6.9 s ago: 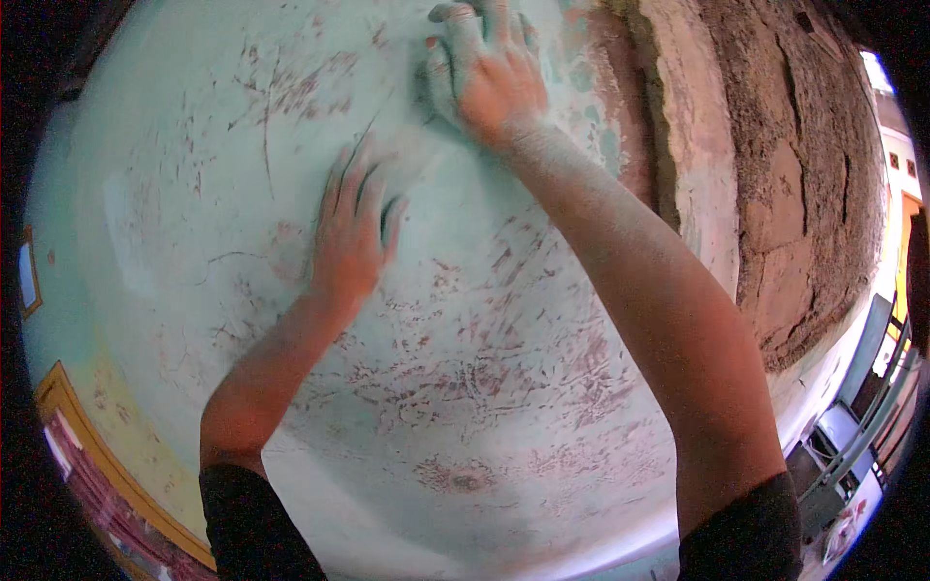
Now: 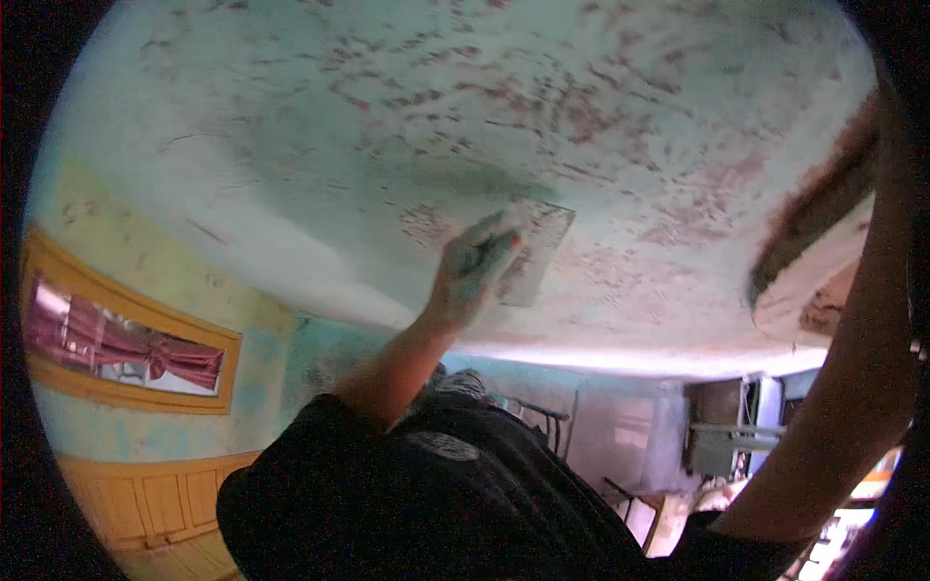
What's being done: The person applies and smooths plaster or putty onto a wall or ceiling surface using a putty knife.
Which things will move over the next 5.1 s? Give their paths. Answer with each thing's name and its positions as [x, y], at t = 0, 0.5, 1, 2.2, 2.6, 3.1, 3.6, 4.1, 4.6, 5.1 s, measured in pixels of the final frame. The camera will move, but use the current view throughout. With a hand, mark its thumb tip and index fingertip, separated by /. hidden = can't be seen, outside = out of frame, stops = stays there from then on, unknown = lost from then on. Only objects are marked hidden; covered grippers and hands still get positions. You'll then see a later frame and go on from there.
dusty rectangular sandpaper sheet: [532, 253] [323, 97] hidden hidden hidden hidden hidden hidden hidden hidden
left hand: [515, 235]/[506, 202] [331, 140]/[316, 69] unknown

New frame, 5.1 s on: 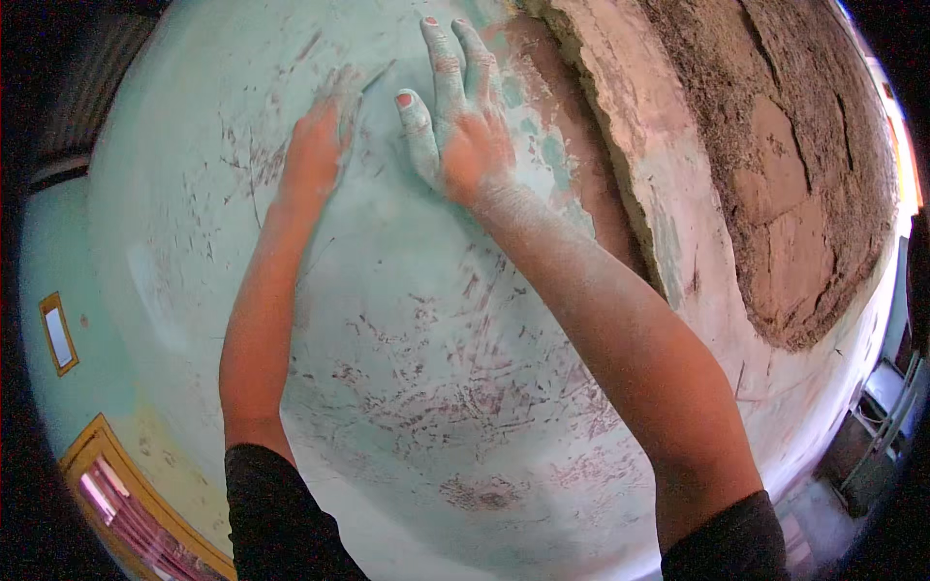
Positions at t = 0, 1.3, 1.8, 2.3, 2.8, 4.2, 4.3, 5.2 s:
dusty rectangular sandpaper sheet: [346, 105] [390, 237] [414, 304] [364, 277] [251, 246] [336, 392] [335, 377] [483, 452]
left hand: [349, 135]/[355, 83] [391, 277]/[398, 238] [397, 324]/[411, 292] [357, 300]/[364, 265] [263, 256]/[252, 219] [346, 412]/[337, 386] [343, 400]/[333, 374] [471, 477]/[476, 461]
right hand: [403, 100]/[436, 24] [423, 120]/[442, 74] [416, 98]/[433, 60] [414, 88]/[427, 56] [420, 96]/[427, 64] unknown

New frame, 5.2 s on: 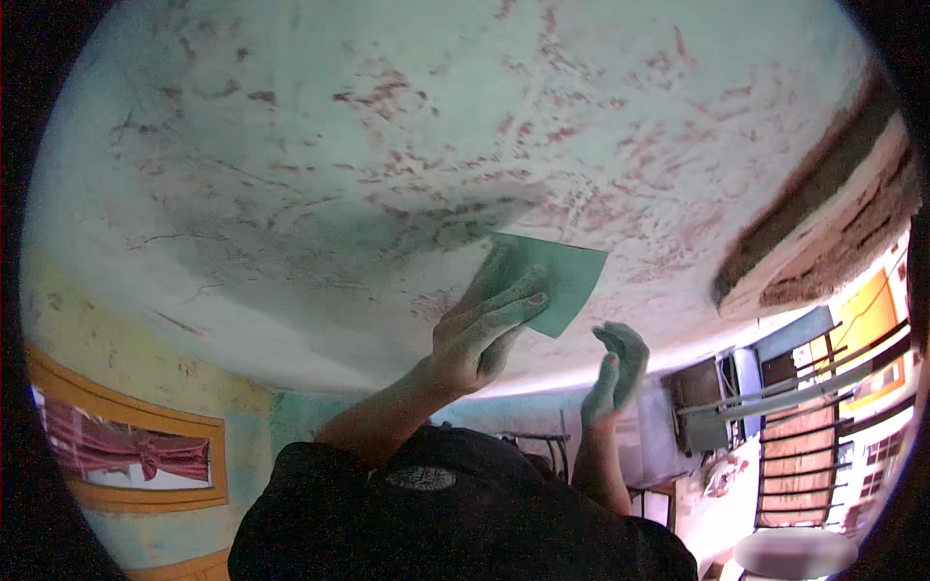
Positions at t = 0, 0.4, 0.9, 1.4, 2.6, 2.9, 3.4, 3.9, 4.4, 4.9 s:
dusty rectangular sandpaper sheet: [546, 282] [553, 299] [628, 320] [667, 254] [669, 154] [611, 215] [682, 73] [734, 30] [719, 72] [693, 113]
left hand: [517, 314]/[534, 294] [524, 293]/[533, 277] [521, 334]/[526, 311] [362, 302]/[372, 280] [332, 294]/[305, 259] [336, 303]/[307, 262] [349, 314]/[323, 265] [363, 320]/[335, 273] [371, 322]/[341, 274] [375, 324]/[343, 277]
right hand: [610, 353]/[616, 326] [578, 350]/[590, 316] [617, 345]/[624, 313] [640, 288]/[683, 248] [629, 248]/[686, 166] [605, 262]/[652, 167] [647, 162]/[704, 76] [708, 128]/[755, 43] [706, 136]/[748, 51] [689, 138]/[735, 60]

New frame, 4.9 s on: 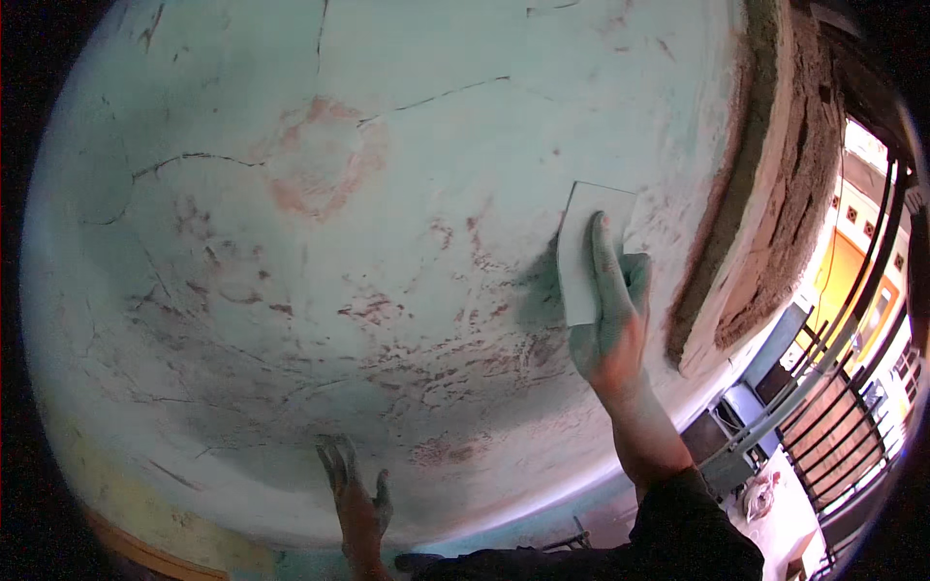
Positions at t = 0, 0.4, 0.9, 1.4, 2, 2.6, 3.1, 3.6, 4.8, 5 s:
dusty rectangular sandpaper sheet: [591, 253] [592, 256] [628, 190] [607, 188] [592, 251] [596, 232] [594, 237] [601, 249] [594, 198] [572, 275]
left hand: [379, 475]/[343, 438] [380, 480]/[344, 438] [360, 460]/[329, 417] [405, 380]/[361, 323] [416, 392]/[368, 335] [421, 397]/[371, 339] stops
right hand: [593, 273]/[615, 195] [595, 274]/[613, 199] [624, 254]/[633, 167] [604, 275]/[620, 202] [583, 317]/[595, 235] [558, 313]/[594, 238] [576, 313]/[594, 239] [579, 315]/[600, 247] [576, 271]/[610, 207] [567, 287]/[599, 217]

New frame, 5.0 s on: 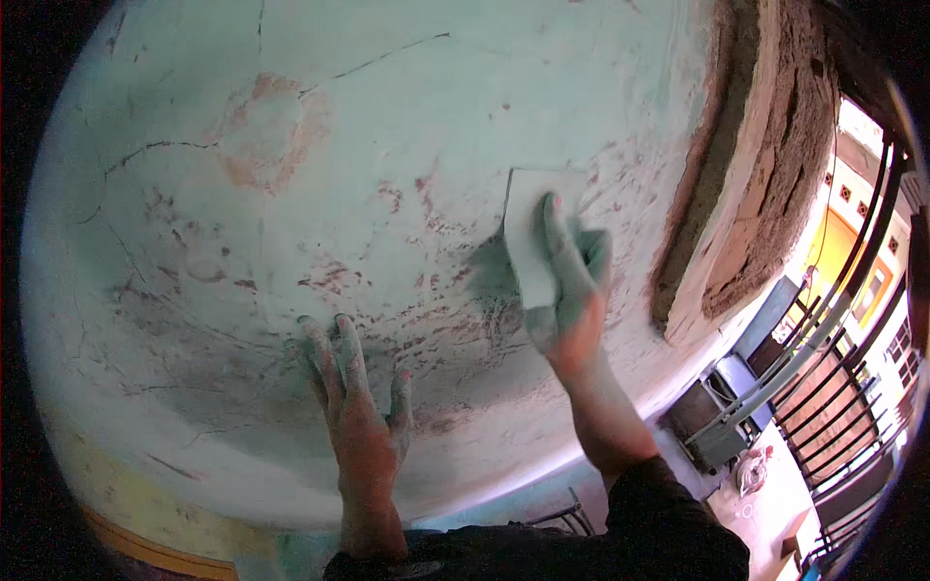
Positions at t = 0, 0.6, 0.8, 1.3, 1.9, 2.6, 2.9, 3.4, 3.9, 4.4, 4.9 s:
dusty rectangular sandpaper sheet: [538, 237] [563, 141] [543, 220] [572, 168] [565, 169] [593, 121] [598, 90] [585, 114] [581, 133] [598, 81] [597, 56]
left hand: [398, 372]/[340, 321] [399, 373]/[343, 322] [400, 377]/[347, 325] [402, 379]/[351, 327] [405, 380]/[353, 328] [411, 377]/[360, 323] [414, 376]/[361, 323] [423, 381]/[362, 326] [428, 385]/[362, 329] [420, 385]/[366, 331] [418, 386]/[368, 333]
right hand: [533, 249]/[565, 176] [545, 214]/[586, 139] [538, 234]/[573, 160] [519, 242]/[596, 164] [536, 165]/[589, 105] [575, 134]/[604, 88] [572, 107]/[604, 62] [571, 117]/[600, 72] [577, 132]/[599, 90] [590, 95]/[600, 52] [595, 88]/[602, 30]

